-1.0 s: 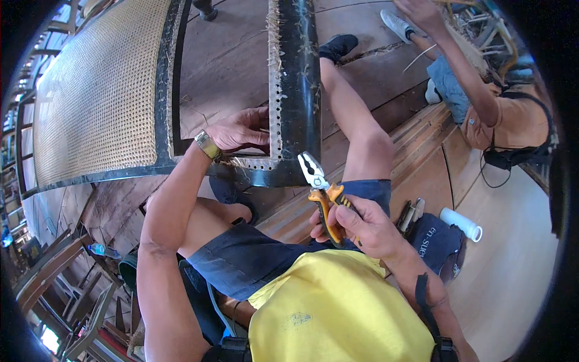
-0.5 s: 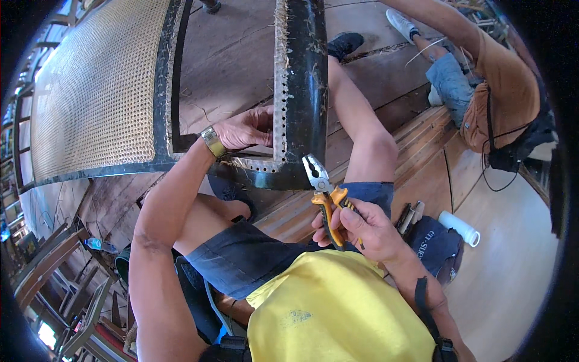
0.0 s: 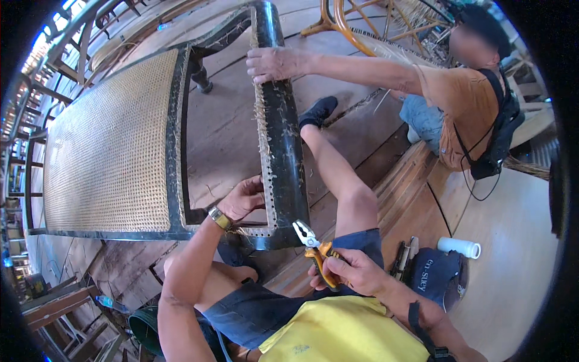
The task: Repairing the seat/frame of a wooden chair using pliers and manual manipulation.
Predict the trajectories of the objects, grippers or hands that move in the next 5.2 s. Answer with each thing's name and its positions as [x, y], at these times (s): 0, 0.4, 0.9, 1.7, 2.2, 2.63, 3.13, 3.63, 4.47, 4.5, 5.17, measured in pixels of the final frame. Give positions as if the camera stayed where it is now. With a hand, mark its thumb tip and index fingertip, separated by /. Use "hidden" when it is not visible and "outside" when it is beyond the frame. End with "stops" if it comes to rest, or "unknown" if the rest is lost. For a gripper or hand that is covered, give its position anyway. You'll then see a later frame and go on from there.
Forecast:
yellow and black pliers: [319, 252] [352, 245] [349, 262] [351, 239] [337, 230] [324, 242] [332, 239] [330, 240] [329, 238] [329, 238] [323, 244]
black wooden chair with woven cane: [177, 138] [169, 141] [168, 146] [174, 137] [179, 148] [151, 191] [157, 178] [165, 177] [154, 193] stops
small blue foam piece: hidden hidden hidden hidden hidden hidden [201, 334] [201, 334] [201, 334] [201, 334] [206, 323]
left hand: [269, 196]/[276, 182] [272, 146]/[281, 155] [279, 137]/[273, 126] [257, 170]/[259, 185] [256, 222]/[255, 226] [192, 198]/[199, 184] [243, 160]/[250, 164] [245, 159]/[252, 163] [194, 234]/[189, 229] [179, 254]/[175, 248] [215, 324]/[214, 327]
right hand: [329, 262]/[315, 266] [359, 252]/[348, 263] [356, 268]/[346, 275] [362, 234]/[355, 253] [347, 225]/[342, 242] [335, 236]/[331, 254] [340, 232]/[326, 236] [329, 229]/[319, 232] [330, 227]/[321, 232] [331, 227]/[321, 233] [326, 235]/[320, 244]

